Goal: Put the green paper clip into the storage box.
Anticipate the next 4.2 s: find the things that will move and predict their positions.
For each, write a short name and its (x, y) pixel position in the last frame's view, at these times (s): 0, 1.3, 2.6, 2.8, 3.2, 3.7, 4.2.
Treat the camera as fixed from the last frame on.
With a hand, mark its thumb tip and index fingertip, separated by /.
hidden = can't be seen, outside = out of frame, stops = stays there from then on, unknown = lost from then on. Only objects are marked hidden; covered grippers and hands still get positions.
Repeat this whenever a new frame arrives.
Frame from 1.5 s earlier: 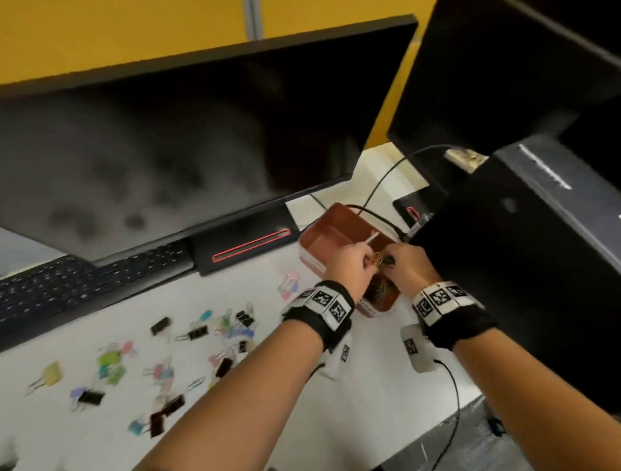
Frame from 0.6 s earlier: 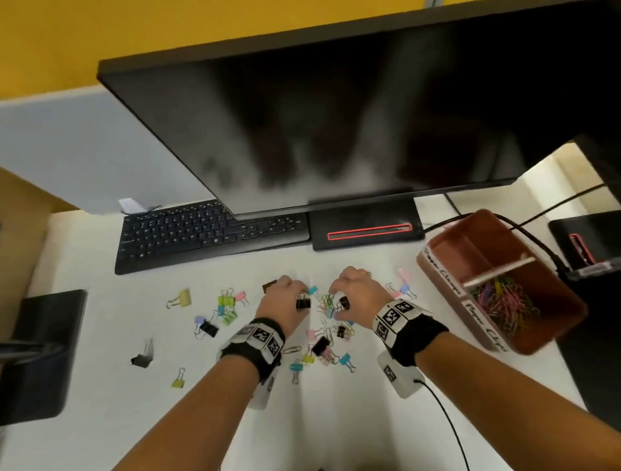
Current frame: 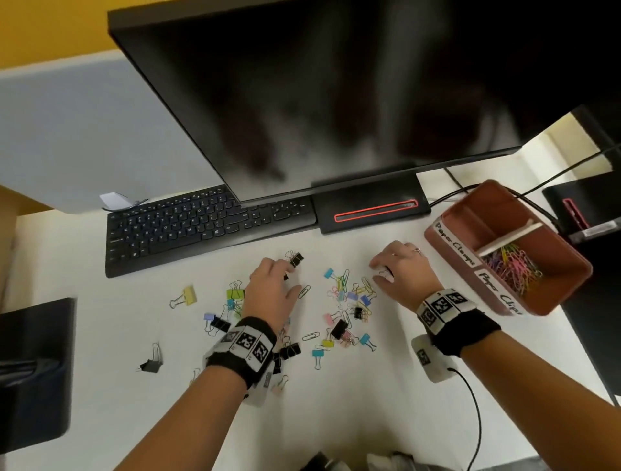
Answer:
green paper clip: hidden hidden (314, 333) (316, 334) (315, 331) (317, 331) (482, 266)
left hand: (299, 284)/(294, 271) (326, 283)/(324, 280) (311, 331)/(309, 327) (310, 331)/(310, 329) (309, 330)/(310, 326) (304, 336)/(310, 327) (481, 271)/(478, 263)
right hand: (377, 275)/(371, 266) (364, 288)/(354, 279) (346, 290)/(337, 290) (354, 288)/(344, 292) (358, 299)/(342, 299) (371, 297)/(354, 297) (510, 261)/(503, 257)

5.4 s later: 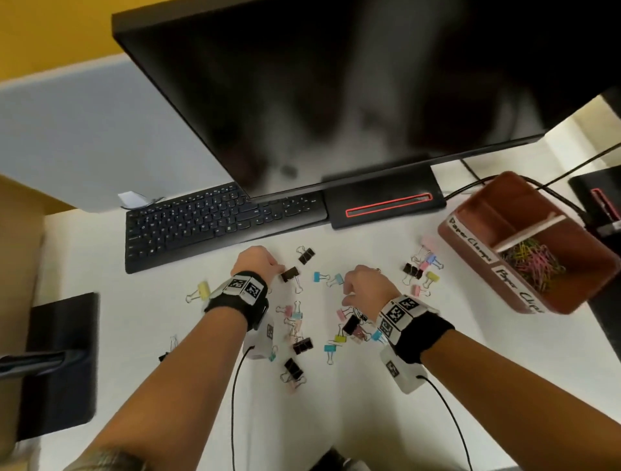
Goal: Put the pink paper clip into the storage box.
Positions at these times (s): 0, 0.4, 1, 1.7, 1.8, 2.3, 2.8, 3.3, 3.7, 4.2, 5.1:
left hand: (282, 265)/(275, 272) (272, 260)/(276, 263) (341, 339)/(334, 331) (331, 329)/(329, 331) (329, 329)/(328, 331) (346, 325)/(356, 317) (342, 317)/(340, 320) (333, 316)/(329, 307) (354, 321)/(345, 322) (342, 315)/(341, 319) (361, 303)/(364, 293)
right hand: (344, 299)/(347, 291) (365, 290)/(363, 287) (385, 317)/(381, 313) (383, 312)/(369, 306) (390, 306)/(382, 303) (403, 316)/(386, 296) (390, 331)/(382, 327) (420, 288)/(419, 288) (420, 302)/(419, 298) (427, 297)/(428, 301) (402, 321)/(395, 321)

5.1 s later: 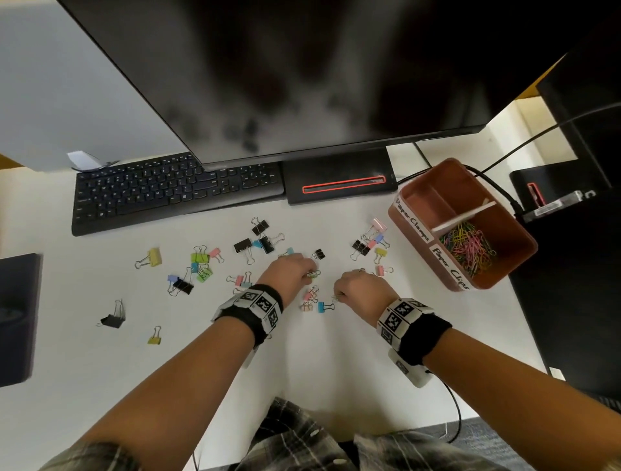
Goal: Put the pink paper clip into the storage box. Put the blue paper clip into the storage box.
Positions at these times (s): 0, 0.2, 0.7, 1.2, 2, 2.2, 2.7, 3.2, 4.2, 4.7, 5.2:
periwinkle blue binder clip: (350, 281) (350, 281) (350, 281) (351, 279) (353, 276) (357, 270) hidden hidden (356, 275) stops
left hand: (309, 275)/(314, 267) (310, 271)/(311, 272) (343, 258)/(344, 259) (459, 246)/(478, 229) (299, 285)/(302, 288) (287, 278)/(289, 272) (253, 312)/(224, 285) (220, 318)/(205, 296) (183, 304)/(167, 280) (226, 280)/(218, 253) (370, 287)/(369, 252)
right hand: (346, 294)/(341, 294) (348, 294)/(341, 293) (408, 261)/(402, 265) (484, 243)/(476, 223) (350, 281)/(348, 275) (356, 275)/(354, 267) (312, 311)/(303, 301) (310, 305)/(309, 307) (241, 301)/(247, 307) (319, 280)/(316, 280) (487, 252)/(483, 246)

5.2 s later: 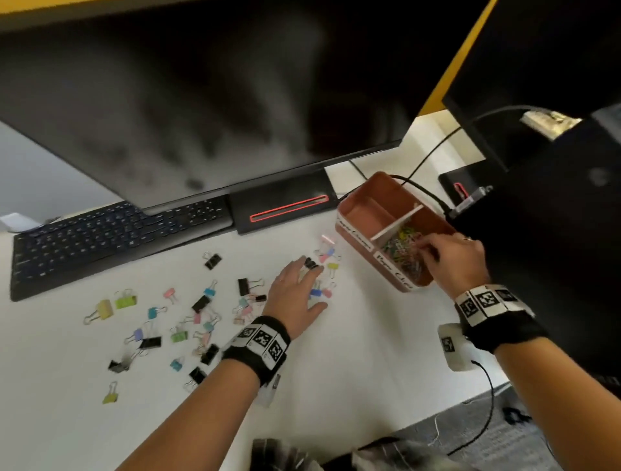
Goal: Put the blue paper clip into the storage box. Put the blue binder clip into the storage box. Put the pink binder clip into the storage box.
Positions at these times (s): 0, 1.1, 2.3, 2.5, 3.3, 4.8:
blue binder clip: (290, 330) (290, 330) (295, 329) (307, 319) (371, 200) (371, 200)
pink binder clip: (328, 241) (328, 241) (328, 241) (328, 241) hidden (331, 280)
periwinkle blue binder clip: (316, 292) (288, 292) (277, 300) (278, 297) hidden (371, 208)
left hand: (324, 302)/(319, 268) (284, 292)/(299, 295) (274, 298)/(277, 294) (281, 296)/(283, 292) (315, 266)/(313, 245) (305, 271)/(299, 275)
right hand: (422, 252)/(418, 246) (326, 301)/(329, 291) (297, 330)/(293, 325) (311, 320)/(307, 316) (334, 262)/(317, 231) (329, 281)/(328, 278)

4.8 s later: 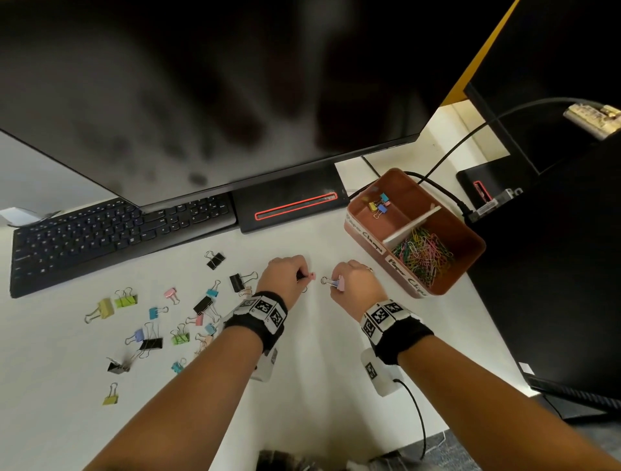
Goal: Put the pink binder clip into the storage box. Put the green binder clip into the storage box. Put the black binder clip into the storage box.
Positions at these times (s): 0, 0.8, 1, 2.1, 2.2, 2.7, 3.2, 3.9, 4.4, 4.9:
black binder clip: hidden hidden (208, 361) (207, 336) (205, 334) (258, 309) (318, 281) (289, 323) (259, 335) (258, 335)
black binder clip: hidden hidden hidden (196, 384) (196, 384) hidden hidden (187, 379) (154, 373) (176, 351)
left hand: (311, 273)/(305, 277) (311, 182)/(315, 188) (214, 268)/(213, 259) (200, 340)/(199, 332) (198, 337)/(195, 331) (329, 216)/(326, 206) (288, 223)/(295, 219) (202, 387)/(199, 369) (171, 377)/(170, 363) (180, 352)/(186, 337)
right hand: (336, 285)/(335, 281) (358, 213)/(364, 182) (283, 296)/(277, 254) (235, 323)/(235, 323) (239, 320)/(237, 319) (365, 215)/(362, 208) (334, 236)/(326, 220) (289, 330)/(285, 324) (259, 341)/(256, 334) (258, 340)/(253, 337)

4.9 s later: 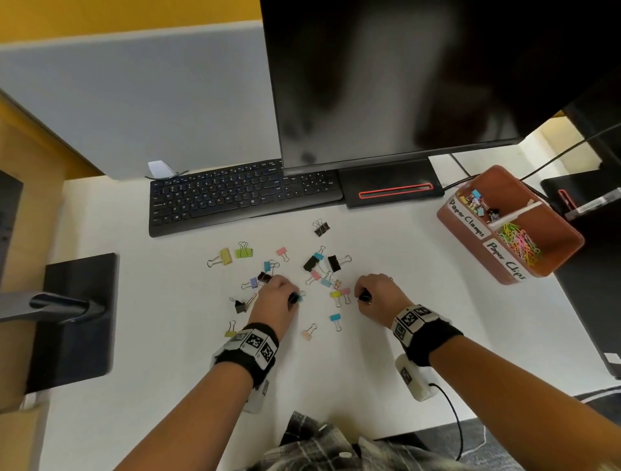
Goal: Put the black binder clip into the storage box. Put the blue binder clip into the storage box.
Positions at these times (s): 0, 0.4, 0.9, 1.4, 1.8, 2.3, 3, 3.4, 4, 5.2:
blue binder clip: (336, 319) (336, 319) (336, 319) (336, 319) (336, 319) (340, 319) (347, 320) (340, 322) (336, 290) hidden
black binder clip: (365, 295) (380, 294) (373, 300) (359, 291) (399, 276) hidden hidden hidden hidden hidden
black binder clip: (293, 298) (303, 304) (335, 313) (328, 308) (345, 290) hidden hidden hidden hidden hidden
left hand: (294, 301)/(297, 289) (310, 308)/(313, 292) (336, 319)/(344, 306) (327, 313)/(334, 303) (350, 302)/(356, 289) (503, 204)/(487, 180) (319, 341)/(316, 324) (300, 334)/(305, 335) (247, 316)/(247, 306) (513, 167)/(491, 168)
right hand: (363, 300)/(357, 298) (373, 306)/(366, 292) (368, 302)/(361, 301) (350, 296)/(343, 285) (383, 283)/(386, 276) (510, 167)/(505, 173) (344, 327)/(330, 315) (338, 332)/(329, 321) (327, 298)/(323, 287) (509, 186)/(500, 172)

